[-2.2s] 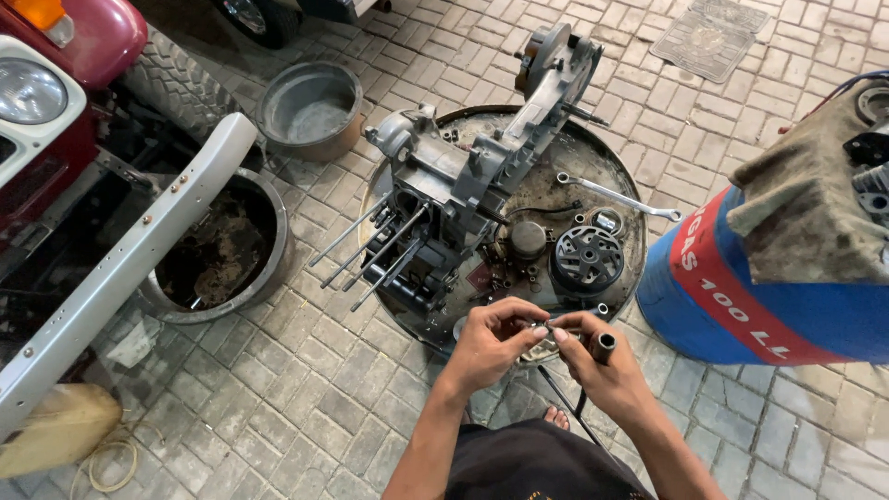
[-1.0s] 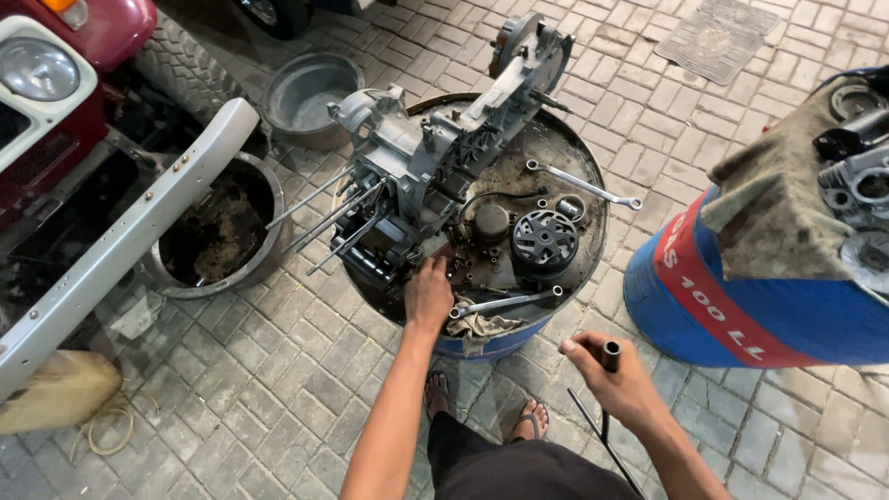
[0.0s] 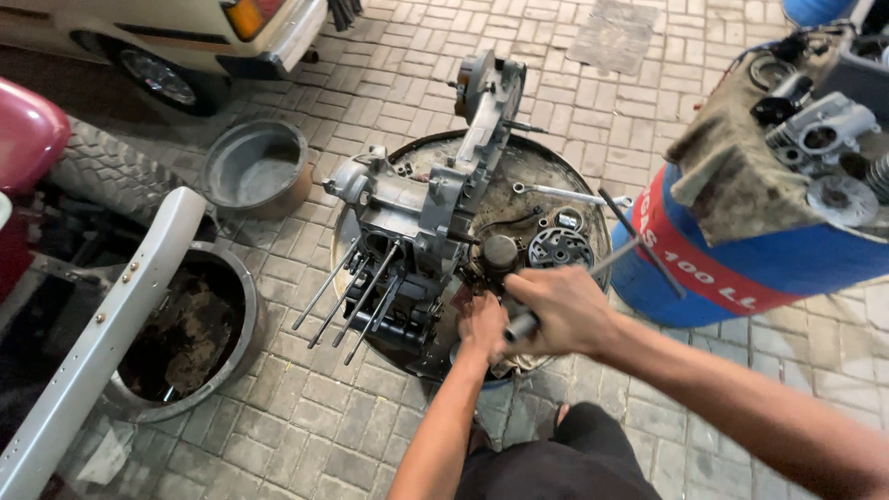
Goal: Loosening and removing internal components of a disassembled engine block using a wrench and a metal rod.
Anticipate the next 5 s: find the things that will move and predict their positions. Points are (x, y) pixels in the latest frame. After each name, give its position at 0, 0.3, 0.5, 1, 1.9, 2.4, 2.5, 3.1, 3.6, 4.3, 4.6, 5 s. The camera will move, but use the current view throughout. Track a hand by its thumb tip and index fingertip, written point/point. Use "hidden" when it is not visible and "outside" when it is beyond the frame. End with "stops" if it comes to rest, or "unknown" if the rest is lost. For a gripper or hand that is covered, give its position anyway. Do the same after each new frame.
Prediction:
black T-handle socket wrench: (594, 269) (564, 220) (558, 200) (542, 204) (530, 218) stops
small dark bolt: hidden hidden (458, 319) (500, 285) (551, 299) (523, 319) (514, 314) (491, 321) (496, 326) (510, 333) stops
left hand: (502, 312)/(490, 309) (488, 300)/(477, 301) (471, 306)/(479, 320) (500, 275)/(511, 285) (533, 304)/(552, 298) (510, 319)/(513, 320) (501, 326)/(505, 324) (480, 329)/(481, 324) (488, 332)/(492, 328) (500, 342)/(502, 338) (500, 342)/(502, 338) (508, 343)/(510, 340)
right hand: (503, 354)/(520, 308) (496, 294)/(520, 260) (498, 266)/(524, 237) (504, 268)/(487, 243) (559, 296)/(559, 291) (534, 302)/(531, 295) (527, 302)/(523, 295) (504, 317)/(500, 307) (500, 304)/(515, 327) (519, 322)/(551, 336) (523, 326)/(531, 330) (517, 310)/(555, 326)

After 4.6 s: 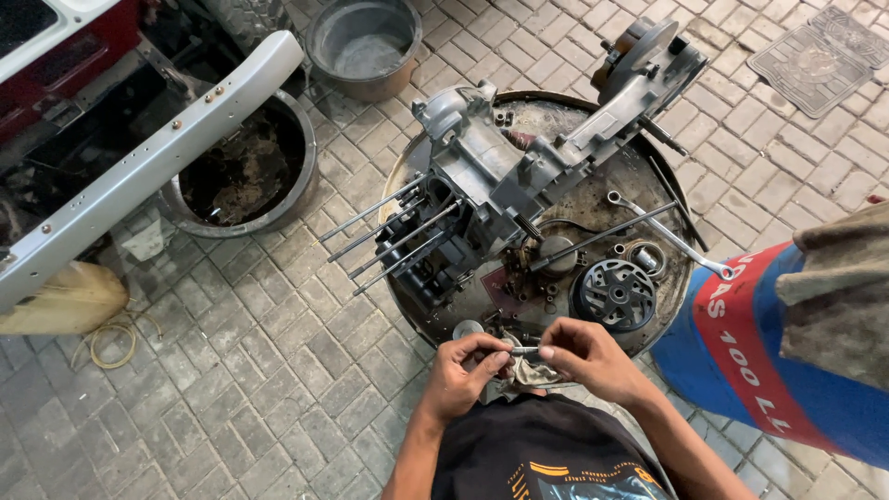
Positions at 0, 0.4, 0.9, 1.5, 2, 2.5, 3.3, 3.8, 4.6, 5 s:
black T-handle socket wrench: (607, 232) (607, 232) (607, 232) (607, 232) (607, 232) (596, 231) (669, 259) (789, 317) outside outside
small dark bolt: (524, 350) (528, 352) (531, 350) (509, 322) hidden hidden hidden hidden hidden hidden
left hand: (507, 356)/(512, 351) (515, 360)/(518, 357) (520, 359)/(524, 354) (500, 326)/(502, 322) (548, 355)/(544, 348) (553, 352)/(549, 345) (587, 321)/(556, 277) (721, 331)/(695, 338) outside outside
right hand: (540, 350)/(545, 357) (542, 331)/(571, 367) (551, 328)/(550, 356) (591, 357)/(585, 344) (676, 266)/(680, 259) (673, 196)/(694, 200) (786, 236)/(804, 283) outside outside outside

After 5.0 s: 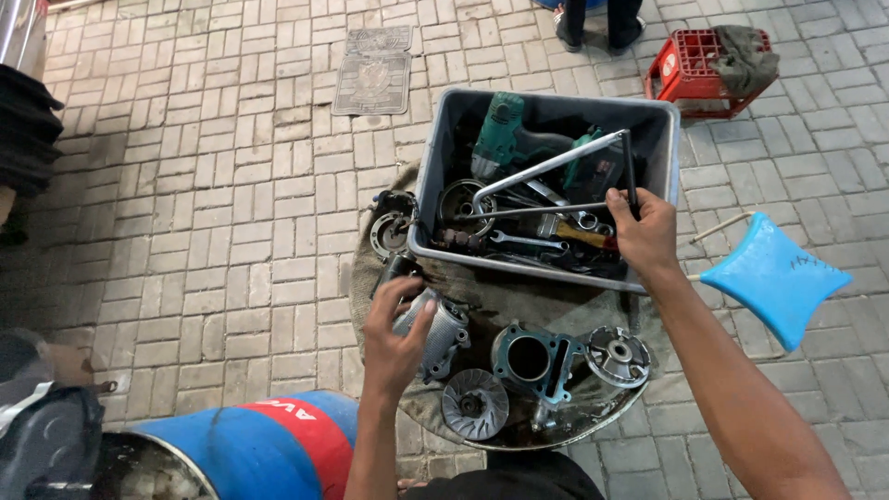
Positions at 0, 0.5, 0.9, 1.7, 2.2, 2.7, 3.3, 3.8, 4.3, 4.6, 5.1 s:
black T-handle socket wrench: (542, 211) (534, 228) (534, 228) hidden hidden hidden hidden hidden hidden hidden hidden
silver L-shaped socket handle: (546, 164) (533, 175) (535, 172) outside outside outside outside outside outside outside outside
left hand: (430, 306)/(421, 284) (341, 458)/(347, 485) outside outside outside outside outside outside outside outside outside
right hand: (613, 192)/(610, 207) (573, 176)/(564, 146) (543, 176)/(559, 168) outside outside outside outside outside outside outside outside

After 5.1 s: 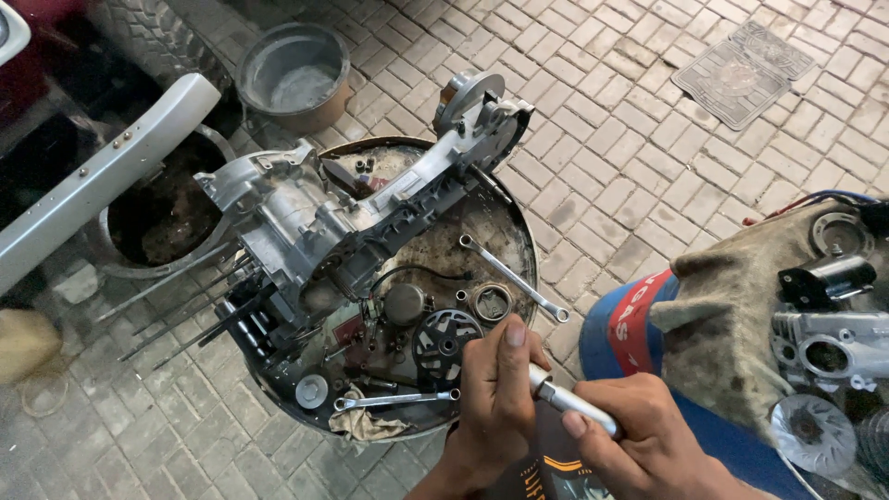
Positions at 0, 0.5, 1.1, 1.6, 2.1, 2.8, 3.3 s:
silver L-shaped socket handle: (590, 412) (592, 416) (607, 399) (645, 464) (576, 370) (500, 269) (545, 282)
chrome socket: (536, 381) (546, 391) (552, 375) (588, 470) (525, 377) (445, 259) (520, 255)
left hand: (518, 327)/(542, 372) (529, 331)/(544, 378) (549, 317)/(543, 371) (632, 499)/(709, 446) (642, 496)/(697, 489) (430, 228)/(456, 241) (404, 406)/(400, 387)
right hand: (568, 419)/(610, 440) (567, 420)/(601, 445) (579, 401)/(625, 434) (606, 473)/(610, 498) unknown

